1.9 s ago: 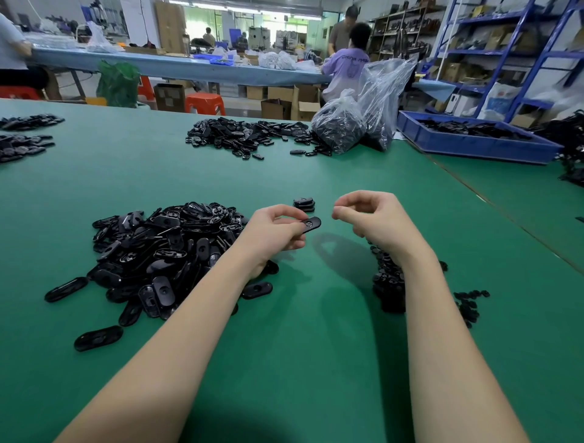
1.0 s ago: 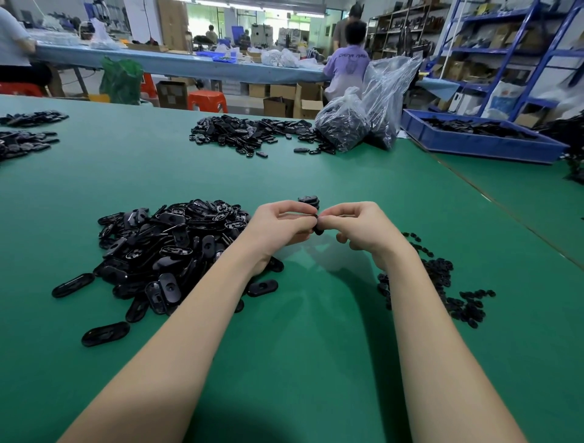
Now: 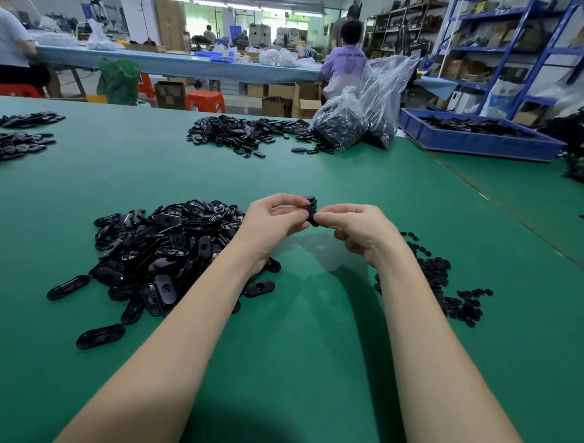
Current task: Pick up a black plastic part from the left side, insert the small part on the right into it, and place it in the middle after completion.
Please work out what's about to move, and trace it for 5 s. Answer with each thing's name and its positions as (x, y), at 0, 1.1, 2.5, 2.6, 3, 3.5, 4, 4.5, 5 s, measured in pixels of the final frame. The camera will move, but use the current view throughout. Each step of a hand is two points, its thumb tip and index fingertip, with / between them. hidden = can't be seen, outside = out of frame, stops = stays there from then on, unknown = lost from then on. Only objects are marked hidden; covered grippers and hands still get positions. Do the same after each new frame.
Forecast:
black oval plastic part: (311, 216) (302, 220) (308, 218) (309, 220) (304, 191) (305, 196) stops
black oval plastic part: hidden hidden hidden hidden hidden hidden (250, 241) (292, 219) (319, 213)
left hand: (305, 217)/(307, 208) (303, 225)/(302, 217) (306, 223)/(308, 214) (305, 227)/(308, 217) (307, 191)/(301, 188) (305, 186)/(304, 193) (278, 188)/(283, 200) (276, 183)/(284, 197) (313, 221)/(315, 210)
right hand: (313, 217)/(319, 217) (308, 223)/(314, 223) (313, 214)/(319, 211) (315, 216)/(319, 213) (314, 223)/(314, 226) (313, 225)/(312, 228) (246, 236)/(255, 235) (296, 212)/(295, 216) (325, 208)/(329, 211)

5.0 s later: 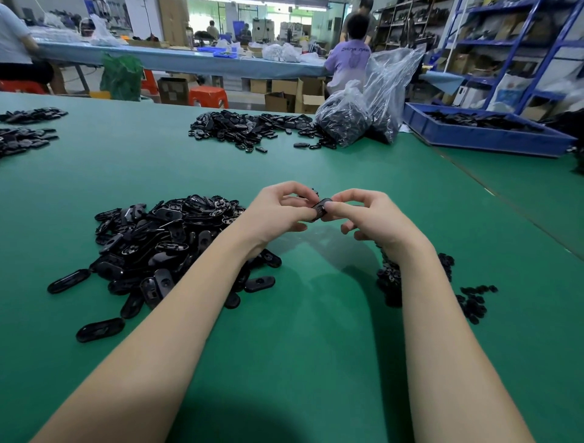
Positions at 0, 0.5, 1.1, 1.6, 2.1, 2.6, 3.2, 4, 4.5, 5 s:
black oval plastic part: (320, 208) (318, 222) (320, 226) (315, 219) (312, 215) (306, 211) (310, 213) (306, 206) (303, 208) (303, 213)
small black round insert: hidden hidden hidden (332, 212) (318, 217) (318, 208) (313, 216) hidden hidden hidden
left hand: (314, 216)/(316, 205) (310, 225)/(321, 216) (311, 228)/(323, 218) (306, 226)/(317, 214) (305, 228)/(306, 216) (306, 217)/(308, 202) (303, 207)/(310, 204) (303, 210)/(308, 199) (305, 215)/(303, 208) (302, 221)/(301, 214)
right hand: (326, 203)/(330, 206) (380, 229)/(367, 219) (372, 230)/(368, 230) (337, 210)/(332, 209) (320, 216)/(322, 217) (318, 214)/(319, 211) (313, 217)/(319, 215) (309, 203)/(313, 212) (310, 211)/(313, 213) (306, 216)/(313, 219)

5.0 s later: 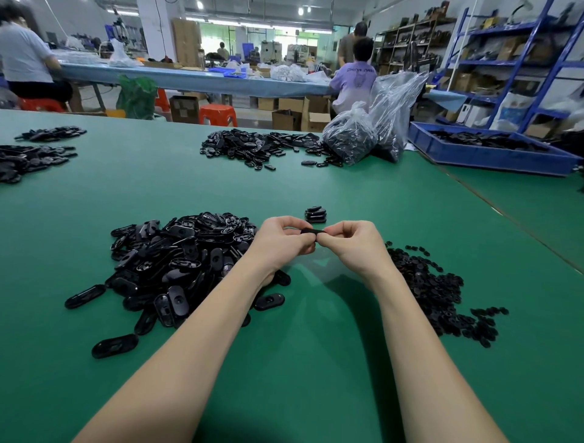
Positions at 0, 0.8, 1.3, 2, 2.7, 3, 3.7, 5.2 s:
black oval plastic part: (312, 232) (321, 225) (317, 219) stops
black oval plastic part: (280, 277) (280, 277) (276, 274) (326, 244) (322, 234) (317, 230) stops
small black round insert: hidden hidden (372, 253) (372, 253) (372, 253) (372, 253) (323, 231) hidden
left hand: (311, 239)/(310, 232) (320, 227)/(318, 221) (299, 206)/(298, 211) (315, 236)/(329, 235) (316, 239)/(318, 231) (313, 239)/(311, 229) (314, 235)/(315, 217) (315, 234)/(309, 226)
right hand: (315, 234)/(322, 237) (330, 224)/(333, 230) (275, 277)/(286, 269) (326, 244)/(324, 252) (385, 249)/(376, 245) (376, 248)/(374, 250) (324, 234)/(325, 230) (322, 228)/(328, 231)

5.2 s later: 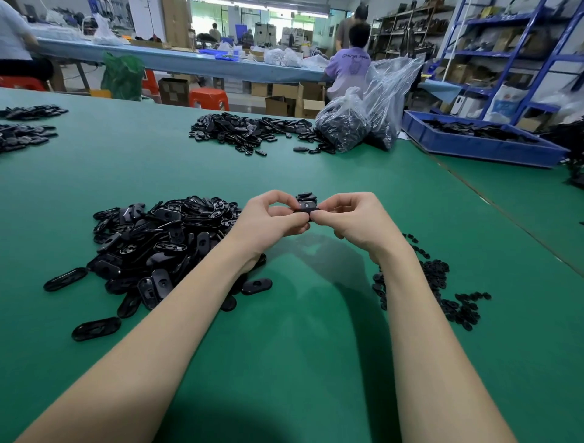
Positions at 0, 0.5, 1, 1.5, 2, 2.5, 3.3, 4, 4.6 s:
black oval plastic part: (307, 212) (305, 214) (306, 217) (307, 216) (308, 191) (306, 198) stops
black oval plastic part: hidden hidden hidden hidden hidden hidden (256, 247) (281, 242) (314, 232)
left hand: (304, 219)/(298, 211) (303, 222)/(303, 214) (302, 226)/(302, 218) (303, 226)/(306, 214) (310, 192)/(303, 189) (303, 195)/(296, 198) (277, 190)/(286, 215) (280, 196)/(288, 218) (314, 244)/(316, 225)
right hand: (311, 213)/(318, 217) (309, 219)/(320, 222) (310, 221)/(322, 224) (315, 218)/(319, 218) (308, 221)/(312, 225) (306, 229)/(308, 232) (257, 248)/(268, 248) (286, 244)/(297, 243) (336, 219)/(336, 227)

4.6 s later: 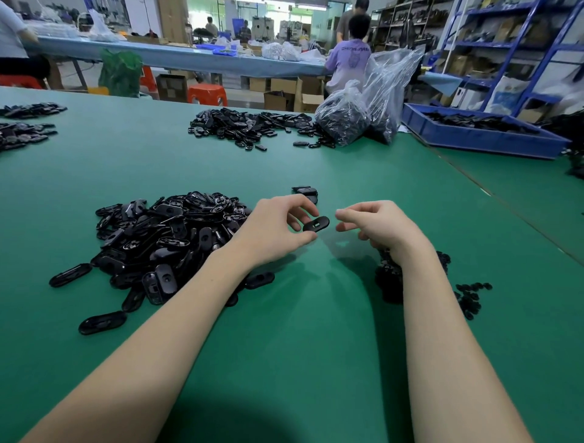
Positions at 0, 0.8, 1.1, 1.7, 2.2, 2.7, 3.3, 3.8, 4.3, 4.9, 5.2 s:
black oval plastic part: (316, 225) (322, 234) (322, 234) (308, 223) (303, 237) (298, 249) (305, 212) (309, 210) (309, 211) (304, 216) (306, 218)
small black round insert: hidden hidden (371, 238) (324, 216) (314, 218) (317, 226) (313, 217) (313, 213) hidden hidden hidden
left hand: (315, 237)/(317, 218) (322, 245)/(323, 228) (321, 244)/(323, 227) (302, 229)/(312, 218) (305, 225)/(310, 213) (302, 250)/(308, 244) (296, 215)/(307, 203) (301, 214)/(309, 201) (300, 215)/(310, 202) (302, 220)/(302, 210) (304, 221)/(303, 210)
right hand: (337, 212)/(337, 220) (377, 237)/(372, 230) (378, 238)/(373, 231) (327, 219)/(325, 219) (316, 221)/(317, 219) (320, 230)/(318, 229) (314, 221)/(314, 220) (316, 214)/(318, 213) (312, 211)/(319, 211) (310, 217)/(313, 219) (314, 218)/(313, 222)

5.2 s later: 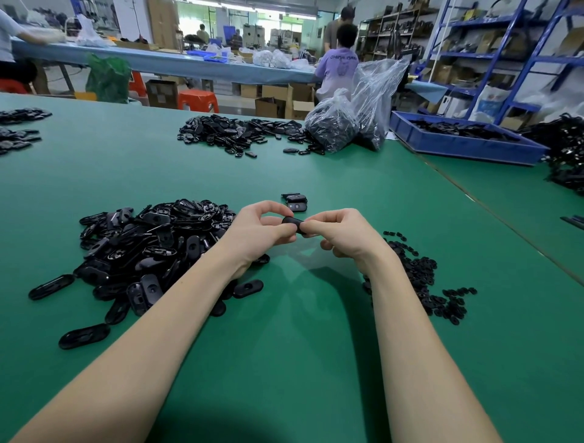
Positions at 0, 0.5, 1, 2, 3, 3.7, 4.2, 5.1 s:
black oval plastic part: (295, 226) (291, 223) (292, 225) (296, 194) stops
black oval plastic part: (259, 259) (259, 259) (259, 259) (259, 259) (254, 260) (290, 233) (299, 228) (305, 234)
left hand: (293, 229)/(292, 218) (292, 228)/(288, 218) (293, 232)/(291, 224) (297, 189)/(292, 186) (261, 218)/(275, 221) (289, 230)/(299, 223) (297, 230)/(292, 224) (299, 236)/(301, 229)
right hand: (302, 225)/(302, 229) (298, 224)/(303, 228) (297, 230)/(305, 232) (301, 230)/(304, 235) (269, 260)/(268, 249) (301, 236)/(299, 238) (307, 218)/(309, 220) (364, 242)/(355, 235)

